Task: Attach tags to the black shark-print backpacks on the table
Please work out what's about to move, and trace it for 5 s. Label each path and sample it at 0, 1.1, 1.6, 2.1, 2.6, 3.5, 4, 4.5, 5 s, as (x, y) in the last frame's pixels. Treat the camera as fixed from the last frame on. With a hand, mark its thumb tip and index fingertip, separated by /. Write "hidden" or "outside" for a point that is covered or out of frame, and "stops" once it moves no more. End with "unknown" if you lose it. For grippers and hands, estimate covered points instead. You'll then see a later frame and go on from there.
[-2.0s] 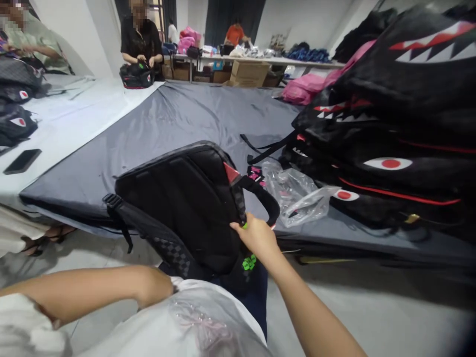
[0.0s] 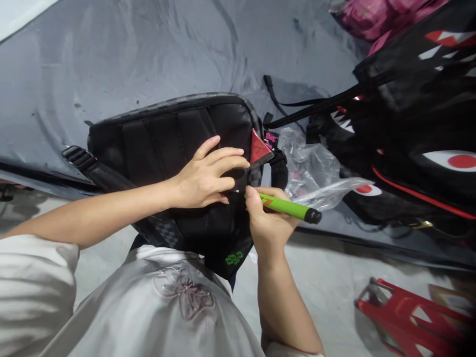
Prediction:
black shark-print backpack: (178, 169) (175, 168) (180, 175) (220, 248) (211, 234) (208, 219) (201, 217) stops
green pen-shaped tool: (286, 206) (287, 201) (280, 200) (316, 274) (250, 248) (253, 202) (247, 198) (252, 204) (247, 198)
left hand: (229, 199)/(223, 188) (228, 195)/(224, 186) (224, 191)/(220, 177) (262, 245)/(240, 225) (231, 174)/(260, 143) (223, 176)/(254, 132) (229, 175)/(254, 135) stops
right hand: (249, 187)/(247, 194) (247, 183)/(248, 192) (249, 185)/(249, 196) (264, 232)/(274, 211) (237, 227)/(235, 214) (244, 201)/(236, 191) (244, 201)/(232, 190) stops

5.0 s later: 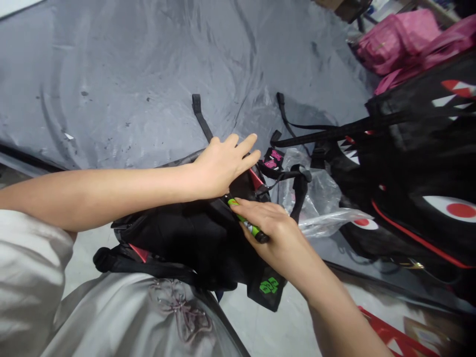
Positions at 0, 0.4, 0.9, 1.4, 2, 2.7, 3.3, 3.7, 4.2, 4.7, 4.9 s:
black shark-print backpack: (193, 228) (193, 228) (194, 228) (198, 242) (198, 240) (190, 231) (190, 226) (188, 228) (188, 225) (188, 222) (192, 228)
green pen-shaped tool: (247, 218) (248, 223) (249, 225) (228, 213) (218, 209) (218, 207) (218, 205) (219, 204) (304, 174) (282, 169) (331, 177)
left hand: (228, 187)/(262, 154) (229, 188)/(262, 155) (227, 189)/(262, 155) (193, 186)/(244, 138) (197, 168)/(239, 142) (202, 169)/(241, 142) (204, 177)/(241, 140) (203, 174)/(242, 141) (195, 162)/(239, 140) (196, 164)/(237, 140) (231, 176)/(255, 139)
right hand: (246, 222)/(229, 209) (244, 223)/(231, 210) (242, 221)/(229, 208) (226, 214)/(219, 199) (213, 209)/(207, 193) (211, 204)/(210, 193) (209, 201)/(210, 192) (208, 199)/(208, 188) (299, 167)/(301, 166) (276, 169)/(275, 171) (328, 171)/(321, 156)

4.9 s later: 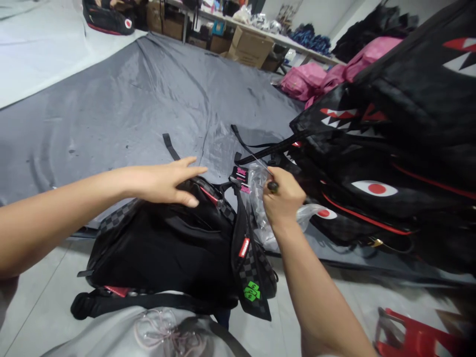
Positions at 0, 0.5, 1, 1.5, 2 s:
black shark-print backpack: (171, 248) (170, 273) (174, 254) (156, 255) (171, 243)
green pen-shaped tool: (272, 184) (257, 255) (208, 234) (162, 215) (342, 260)
small pink and black label: (259, 161) (213, 212) (188, 223) hidden hidden
left hand: (196, 198)/(209, 167) (207, 211)/(212, 210) (155, 228)/(155, 192) (151, 223)/(153, 192) (153, 215)/(156, 186)
right hand: (268, 181)/(261, 170) (234, 232)/(221, 215) (209, 232)/(196, 232) (164, 215)/(156, 211) (319, 235)/(323, 235)

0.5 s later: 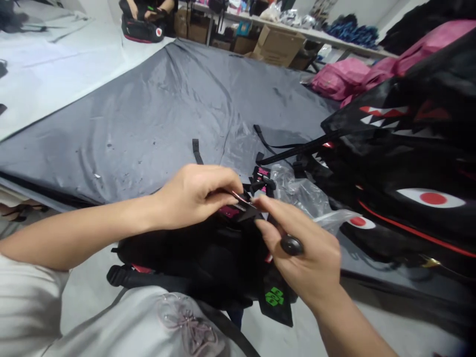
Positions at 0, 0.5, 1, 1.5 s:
black shark-print backpack: (201, 248) (198, 240) (181, 239) (193, 231)
green pen-shaped tool: (286, 241) (230, 226) (187, 203) (381, 266)
small pink and black label: (242, 199) (210, 214) hidden hidden
left hand: (237, 197)/(241, 198) (183, 213)/(182, 182) (179, 209)/(180, 182) (180, 202)/(183, 177)
right hand: (261, 220)/(250, 202) (231, 224)/(218, 223) (190, 203)/(182, 200) (353, 238)/(359, 239)

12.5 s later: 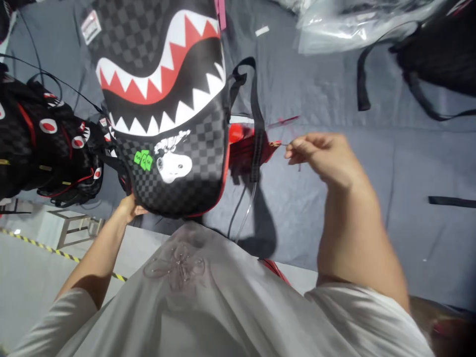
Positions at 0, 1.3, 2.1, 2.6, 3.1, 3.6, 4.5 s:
black shark-print backpack: (164, 104) (245, 99) stops
red hang tags with string: (264, 151) (207, 249) (180, 216) (194, 213) (194, 207) (199, 204) (200, 214)
left hand: (144, 192)/(151, 193) (219, 237)/(222, 237) (176, 214)/(183, 210) (190, 190)/(198, 185) (213, 178)/(217, 181) (208, 187)/(211, 183) (220, 185)/(226, 188)
right hand: (288, 141)/(288, 150) (217, 251)/(227, 252) (194, 207)/(199, 195) (220, 178)/(222, 169) (226, 175)/(225, 177) (231, 170)/(234, 173) (226, 183)/(225, 188)

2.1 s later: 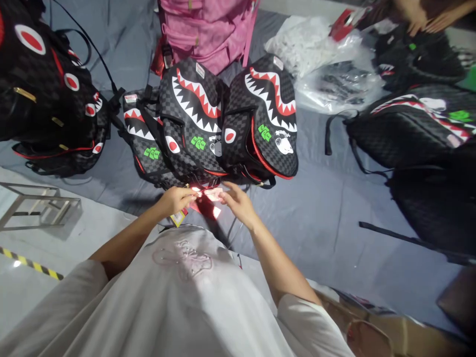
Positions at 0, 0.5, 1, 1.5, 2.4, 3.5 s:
red hang tags with string: (197, 201) (211, 201) (210, 196) (219, 193) (219, 202) (216, 203)
left hand: (195, 198)/(198, 197) (213, 179)/(218, 177) (234, 173)/(235, 177) (230, 180)/(233, 177) (239, 181)/(243, 184) (237, 184)/(238, 187)
right hand: (217, 193)/(218, 186) (243, 173)/(243, 168) (246, 173)/(243, 175) (258, 167)/(257, 171) (249, 178)/(245, 182) (244, 181)/(241, 184)

